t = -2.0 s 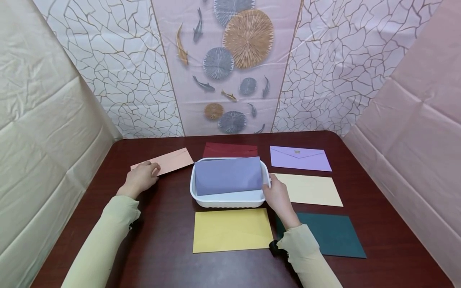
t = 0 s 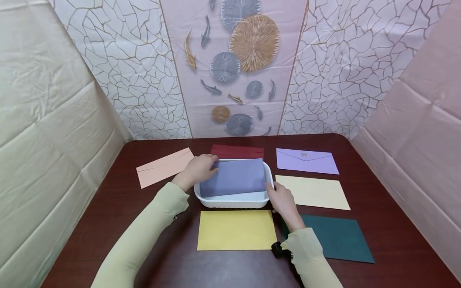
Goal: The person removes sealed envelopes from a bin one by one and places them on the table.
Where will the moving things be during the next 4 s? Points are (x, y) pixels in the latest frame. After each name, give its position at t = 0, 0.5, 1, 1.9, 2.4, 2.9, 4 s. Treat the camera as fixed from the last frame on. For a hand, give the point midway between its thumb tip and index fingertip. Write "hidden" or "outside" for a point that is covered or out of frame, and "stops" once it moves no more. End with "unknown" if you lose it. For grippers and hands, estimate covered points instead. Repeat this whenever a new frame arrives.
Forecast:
blue-gray envelope: (233, 178) (232, 178) (234, 182) (211, 150) (160, 162) (144, 196) (152, 210)
left hand: (224, 166) (231, 169) (241, 172) (214, 146) (171, 161) (153, 193) (159, 218)

